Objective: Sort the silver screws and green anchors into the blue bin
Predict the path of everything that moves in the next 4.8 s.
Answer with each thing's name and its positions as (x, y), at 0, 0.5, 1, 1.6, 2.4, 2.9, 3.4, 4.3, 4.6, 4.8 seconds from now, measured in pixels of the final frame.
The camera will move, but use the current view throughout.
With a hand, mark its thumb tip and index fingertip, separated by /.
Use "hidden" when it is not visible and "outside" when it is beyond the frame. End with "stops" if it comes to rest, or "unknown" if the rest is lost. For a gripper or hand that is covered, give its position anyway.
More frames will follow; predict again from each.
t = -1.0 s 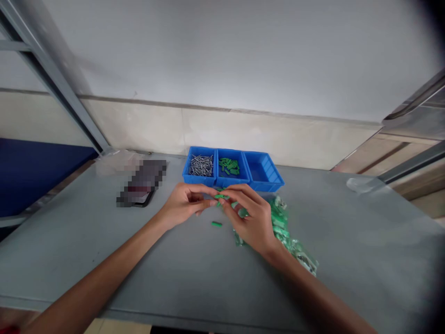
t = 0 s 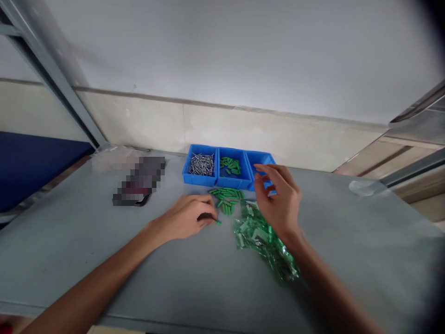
green plastic anchor: (217, 221) (223, 208) (218, 195) (218, 197) (220, 190) hidden hidden hidden hidden hidden
green plastic anchor: hidden hidden hidden hidden hidden hidden (209, 197) (215, 188) stops
left hand: (214, 220)/(218, 222) (219, 208)/(222, 210) (216, 194)/(218, 196) (214, 199)/(222, 189) (218, 194)/(217, 187) (210, 200)/(213, 191) (208, 199)/(207, 198) (214, 191)/(216, 190) stops
right hand: (258, 176)/(252, 165) (241, 190)/(232, 186) (228, 200)/(218, 197) (224, 203)/(215, 200) (228, 200)/(221, 193) (246, 169)/(242, 158) (235, 184)/(229, 183) (221, 192)/(215, 189) stops

